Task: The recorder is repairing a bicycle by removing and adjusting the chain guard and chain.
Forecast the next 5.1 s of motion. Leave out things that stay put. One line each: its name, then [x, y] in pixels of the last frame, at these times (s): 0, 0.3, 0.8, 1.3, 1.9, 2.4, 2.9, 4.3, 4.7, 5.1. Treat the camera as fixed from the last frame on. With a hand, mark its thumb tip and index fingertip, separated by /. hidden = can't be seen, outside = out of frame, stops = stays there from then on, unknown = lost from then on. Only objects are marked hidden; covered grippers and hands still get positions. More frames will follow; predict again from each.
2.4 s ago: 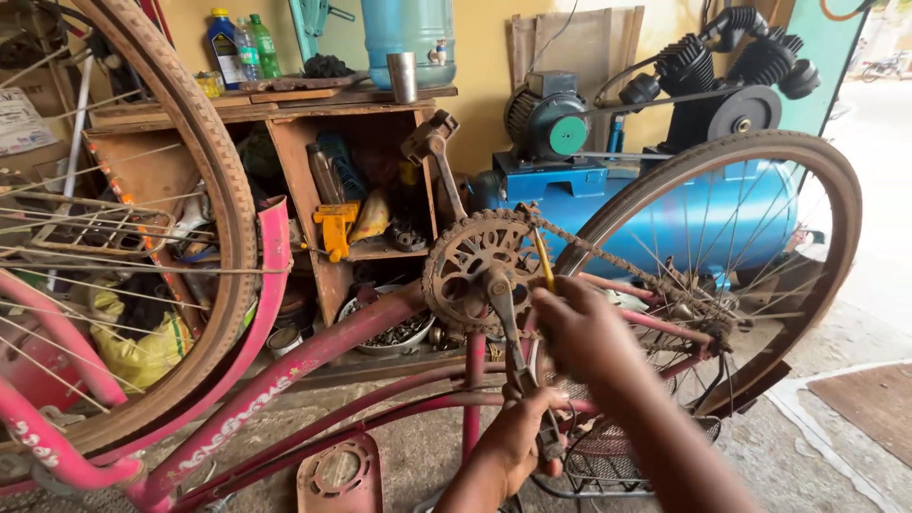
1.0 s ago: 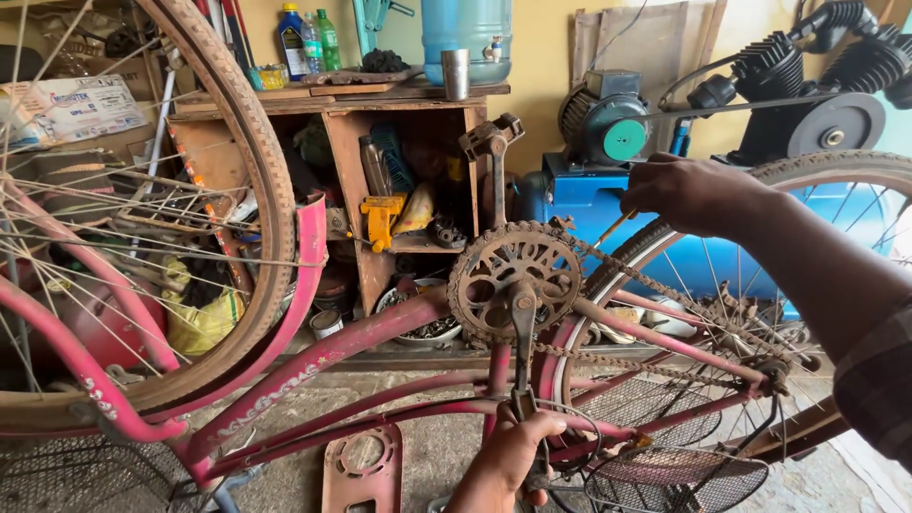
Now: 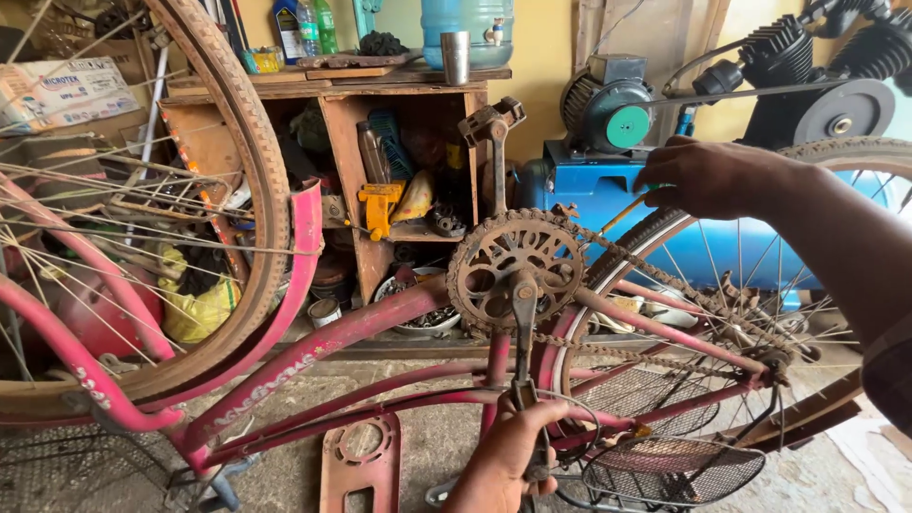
yellow screwdriver with green handle: [637, 202] [650, 197] [642, 183] [634, 174] [653, 173] [622, 194] [737, 221] [701, 311] [682, 317] [690, 283]
pink bicycle: [435, 295] [435, 295] [435, 295] [435, 295] [435, 295] [435, 295] [435, 295] [452, 275] [431, 285] [448, 286]
bicycle pedal and crank: [529, 420] [543, 421] [566, 427] [559, 418] [573, 417] [558, 416] [538, 423] [530, 413] stops
left hand: [564, 402]/[556, 415] [557, 391]/[552, 403] [574, 391]/[581, 402] [561, 382]/[573, 388] [577, 385]/[582, 382] [576, 394]/[580, 391] [549, 392]/[560, 401] [97, 313]/[61, 314] [100, 325]/[109, 335] [414, 282]/[395, 259]
right hand: [645, 203]/[630, 191] [658, 195]/[649, 188] [658, 184]/[656, 168] [656, 175]/[652, 157] [670, 166]/[669, 152] [627, 187]/[625, 187] [702, 222]/[710, 233] [665, 304]/[660, 318] [637, 312]/[635, 331] [670, 282]/[670, 288]

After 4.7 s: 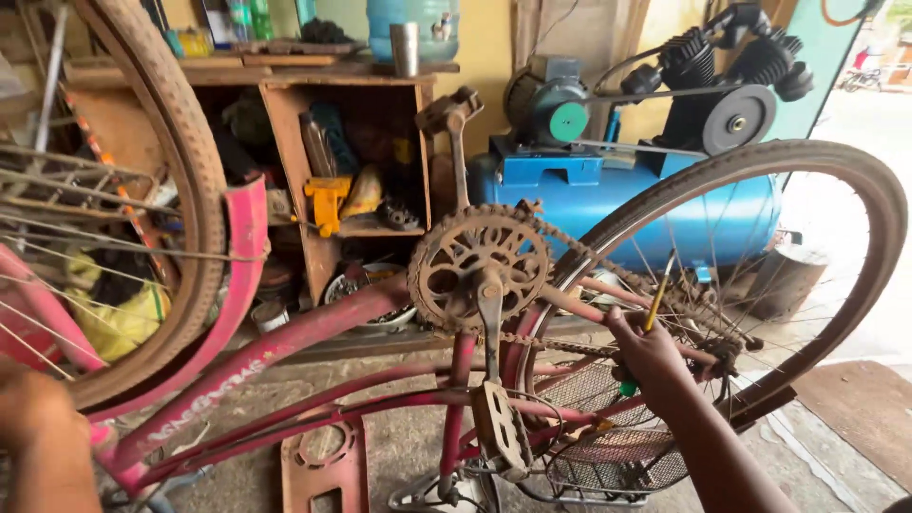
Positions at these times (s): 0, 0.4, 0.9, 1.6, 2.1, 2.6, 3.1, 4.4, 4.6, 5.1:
yellow screwdriver with green handle: [653, 313] [664, 281] [678, 238] [564, 193] [583, 182] [562, 194] [562, 188] [704, 297] [713, 288] [640, 301]
pink bicycle: [399, 292] [419, 290] [417, 299] stops
bicycle pedal and crank: [502, 427] [502, 427] [515, 414] [528, 427] stops
rusty bicycle chain: [606, 265] [606, 265] [606, 265] [557, 254] [570, 244] [564, 244] [561, 246] [630, 266] stops
left hand: outside/[3, 371] [393, 294]/[369, 270] [534, 422]/[500, 390] [471, 356]/[462, 349] [472, 344]/[458, 334] [483, 335]/[415, 269] [463, 340]/[413, 272] [594, 332]/[588, 263] [603, 374]/[588, 325] [626, 319]/[609, 286]
right hand: [610, 311]/[608, 329] [646, 282]/[645, 287] [691, 283]/[678, 253] [557, 224]/[556, 221] [577, 212]/[571, 207] [556, 213]/[565, 213] [550, 210]/[560, 219] [689, 310]/[690, 313] [711, 311]/[705, 296] [646, 324]/[642, 288]

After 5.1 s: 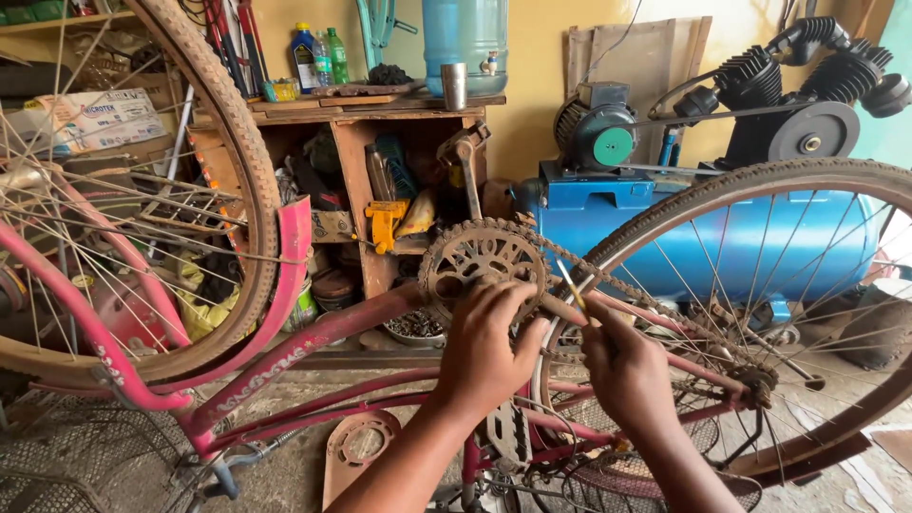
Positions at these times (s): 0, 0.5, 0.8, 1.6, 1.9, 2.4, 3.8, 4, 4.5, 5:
yellow screwdriver with green handle: [584, 309] [584, 316] [583, 319] [577, 296] [575, 297] [563, 358] [547, 311] [542, 295] [524, 311] [539, 316]
bicycle pedal and crank: [506, 432] [506, 432] [506, 432] [506, 432] [506, 432] [506, 432] [506, 432] [506, 432] [500, 389] [507, 414]
left hand: [544, 319]/[532, 288] [550, 321]/[547, 261] [551, 329]/[550, 266] [543, 326]/[534, 247] [543, 327]/[538, 253] [531, 353]/[539, 322] [461, 345]/[468, 342] [468, 353]/[472, 348] [508, 390]/[470, 353] [503, 402]/[472, 363]
right hand: [588, 331]/[589, 297] [581, 322]/[582, 292] [579, 325]/[578, 298] [571, 300]/[567, 275] [574, 298]/[567, 276] [573, 365]/[564, 348] [551, 328]/[548, 302] [545, 306]/[543, 281] [522, 297]/[519, 299] [522, 286]/[529, 277]

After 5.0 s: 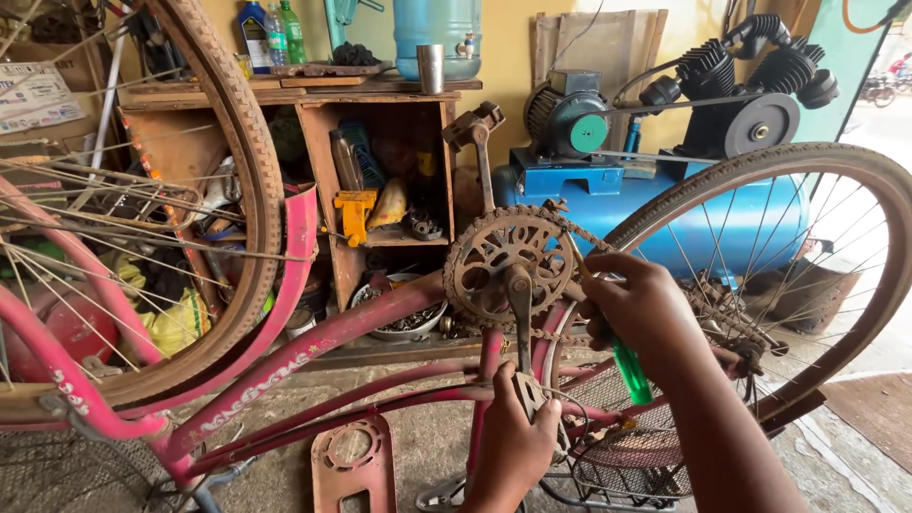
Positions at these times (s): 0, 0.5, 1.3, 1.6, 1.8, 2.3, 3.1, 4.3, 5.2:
yellow screwdriver with green handle: [598, 306] [622, 296] [577, 289] [548, 289] [552, 298] [561, 284] [546, 295] [560, 304] [549, 281]
bicycle pedal and crank: [537, 409] [541, 407] [544, 417] [545, 435] [545, 435] [564, 437] [558, 450] [579, 450] [575, 454]
left hand: [552, 399]/[508, 361] [558, 402]/[510, 363] [538, 359]/[526, 358] [538, 332]/[527, 306] [557, 329]/[533, 303] [557, 304]/[537, 317] [549, 310]/[533, 317] [555, 319]/[536, 323] [537, 291]/[515, 282]
right hand: [582, 277]/[580, 267] [592, 260]/[588, 249] [563, 289]/[569, 258] [560, 300]/[569, 268] [564, 358]/[567, 331] [556, 401]/[542, 421] [551, 409]/[533, 421] [552, 403]/[544, 400] [552, 406]/[543, 403]

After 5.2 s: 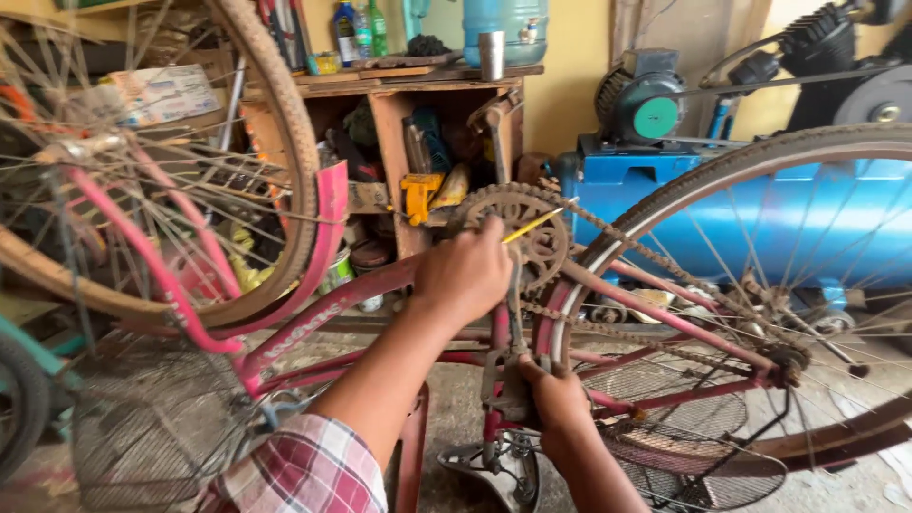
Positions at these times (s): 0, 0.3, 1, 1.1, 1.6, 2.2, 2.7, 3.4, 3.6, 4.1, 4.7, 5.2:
yellow screwdriver with green handle: [516, 235] [507, 235] [511, 232] [511, 234] [502, 234] [496, 236] [495, 238] [489, 225] [500, 208] [490, 218] [487, 215] [471, 224]
bicycle pedal and crank: [516, 389] [505, 382] [507, 377] [508, 377] [513, 379] [517, 353] stops
bicycle rear wheel: [784, 328] [784, 328] [784, 328] [784, 328] [784, 328] [784, 328] [784, 348] [760, 320] [757, 318] [746, 321] [741, 325] [739, 324]
rusty bicycle chain: [646, 252] [646, 252] [646, 252] [646, 252] [646, 252] [646, 252] [646, 252] [646, 252] [646, 252] [646, 252] [646, 252] [602, 245]
left hand: [500, 242]/[487, 235] [498, 242]/[479, 248] [504, 245]/[462, 191] [504, 242]/[453, 175] [495, 243]/[446, 185] [489, 245]/[446, 190] [485, 247]/[445, 191] [480, 235]/[442, 183] [487, 220]/[481, 207] [479, 238]/[471, 244] [460, 245]/[455, 246] [462, 241]/[445, 256]
right hand: [525, 356]/[523, 355] [521, 354]/[517, 355] [539, 348]/[518, 352] [540, 354]/[520, 355] [529, 363]/[524, 358] [671, 315]/[684, 330] [855, 130]/[852, 152] [677, 132]/[696, 153] [678, 131]/[693, 153] [669, 137]/[684, 157] [685, 133]/[694, 158] [620, 176]/[627, 176]

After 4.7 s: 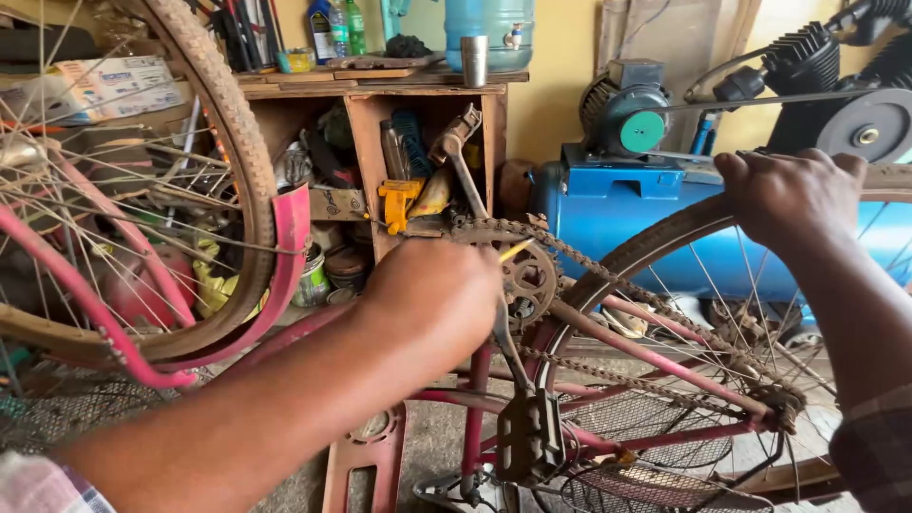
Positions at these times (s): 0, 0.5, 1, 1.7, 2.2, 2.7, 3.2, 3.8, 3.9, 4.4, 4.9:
yellow screwdriver with green handle: [503, 256] [483, 266] [478, 287] [467, 289] [470, 292] [461, 292] [444, 291] [436, 304] [412, 335] [521, 352] [574, 297]
bicycle pedal and crank: [530, 437] [530, 437] [530, 437] [561, 424] [588, 420] [611, 399] [627, 356] [639, 368] [640, 351] stops
bicycle rear wheel: [774, 370] [775, 375] [785, 377] [771, 380] [784, 377] [777, 365] [755, 365] stops
rusty bicycle chain: [630, 289] [630, 288] [631, 287] [622, 283] [618, 283] [612, 286] [575, 284] [547, 283] [535, 272] stops
left hand: [471, 292]/[463, 291] [473, 287]/[452, 302] [465, 311]/[457, 313] [459, 312]/[457, 306] [467, 320]/[463, 313] [460, 320]/[462, 318] [450, 318]/[452, 318] [433, 332]/[445, 337] [420, 365]/[429, 365] [467, 439]/[465, 412] [616, 332]/[590, 352]
right hand: [727, 161]/[731, 187] [650, 206]/[656, 205] [734, 209]/[763, 182] [634, 227]/[617, 196] [707, 189]/[716, 195] [799, 171]/[811, 163] [595, 214]/[595, 208] [565, 243]/[590, 210] [582, 296]/[610, 277] [507, 357]/[493, 367] [564, 296]/[536, 292]

